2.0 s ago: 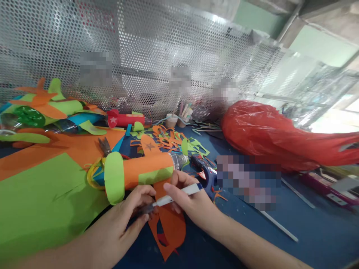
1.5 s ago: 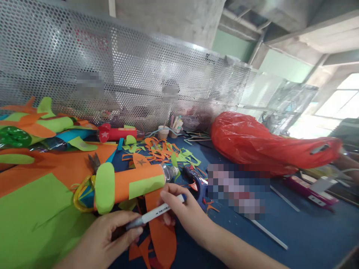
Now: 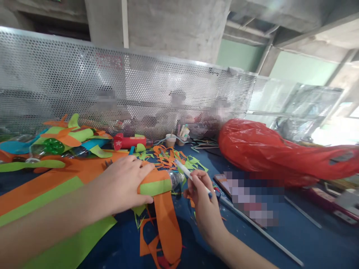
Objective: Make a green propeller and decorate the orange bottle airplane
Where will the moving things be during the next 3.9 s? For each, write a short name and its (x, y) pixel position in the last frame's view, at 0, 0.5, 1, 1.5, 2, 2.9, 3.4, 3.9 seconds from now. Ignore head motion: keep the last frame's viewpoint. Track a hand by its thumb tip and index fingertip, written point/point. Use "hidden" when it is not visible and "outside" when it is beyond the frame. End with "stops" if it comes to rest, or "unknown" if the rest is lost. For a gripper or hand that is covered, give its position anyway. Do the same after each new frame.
orange bottle airplane: (154, 182) (139, 154) (126, 145) (137, 154) (148, 175) (150, 186) stops
white marker with blue end: (192, 178) (192, 168) (176, 174) (183, 176) (183, 176) hidden hidden hidden
purple marker: hidden hidden (147, 179) (153, 192) (165, 220) (178, 213) (179, 215) (183, 220)
left hand: (154, 197)/(153, 169) (140, 164)/(139, 139) (128, 145)/(120, 131) (140, 162)/(136, 141) (141, 191)/(150, 159) (171, 227)/(175, 241) (172, 229)/(169, 249) (171, 235)/(169, 248)
right hand: (193, 174)/(192, 178) (189, 175)/(185, 168) (172, 190)/(172, 174) (150, 193)/(146, 190) (154, 227)/(158, 229) (160, 209)/(169, 214) (158, 224)/(169, 220) (160, 227)/(173, 224)

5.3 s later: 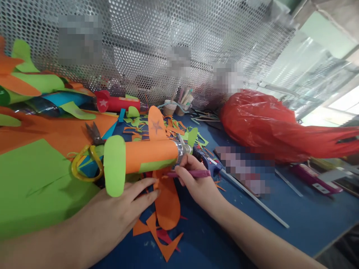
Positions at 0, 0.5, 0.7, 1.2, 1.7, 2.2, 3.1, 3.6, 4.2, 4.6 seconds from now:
left hand: (127, 209)/(157, 197) (132, 208)/(158, 198) (132, 206)/(160, 198) (129, 208)/(160, 199) (133, 206)/(160, 200) (136, 205)/(159, 197) (129, 207)/(158, 202) (131, 207)/(159, 201) (129, 208)/(158, 201) (128, 209)/(158, 202)
right hand: (175, 166)/(184, 172) (173, 168)/(181, 173) (173, 167)/(181, 173) (174, 167)/(182, 174) (175, 169)/(182, 175) (174, 168)/(182, 174) (175, 167)/(183, 173) (176, 168)/(184, 173) (178, 158)/(181, 170) (168, 169)/(178, 176)

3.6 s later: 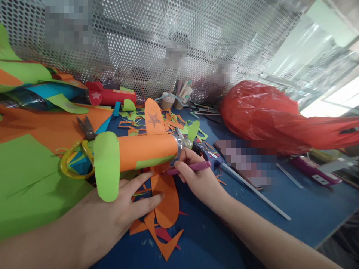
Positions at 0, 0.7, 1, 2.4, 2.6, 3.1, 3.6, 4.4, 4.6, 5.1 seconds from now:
right hand: (175, 162)/(184, 168) (178, 152)/(181, 164) (167, 164)/(177, 170) (167, 168)/(177, 173) (167, 168)/(177, 172) (166, 167)/(176, 172) (168, 166)/(178, 171) (167, 168)/(178, 172) stops

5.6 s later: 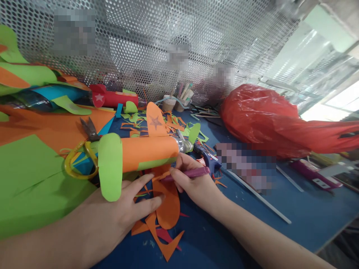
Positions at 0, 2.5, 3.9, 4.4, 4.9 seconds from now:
left hand: (132, 205)/(159, 196) (129, 204)/(160, 200) (125, 205)/(161, 201) stops

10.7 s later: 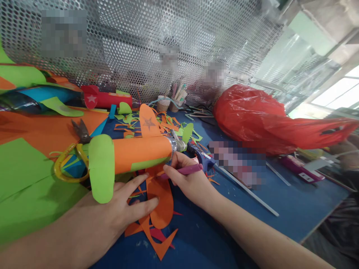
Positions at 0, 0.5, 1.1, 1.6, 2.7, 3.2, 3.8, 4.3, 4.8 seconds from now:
purple marker: (181, 172) (182, 173) (181, 173) (181, 173) (184, 172) (184, 171) (182, 173) (191, 174) (182, 177)
right hand: (164, 166)/(175, 171) (166, 168)/(176, 172) (164, 168)/(175, 173) (164, 168)/(175, 172) (168, 170)/(178, 173) (167, 168)/(178, 170) (167, 170)/(178, 172) (165, 163)/(171, 175) (158, 173)/(169, 180)

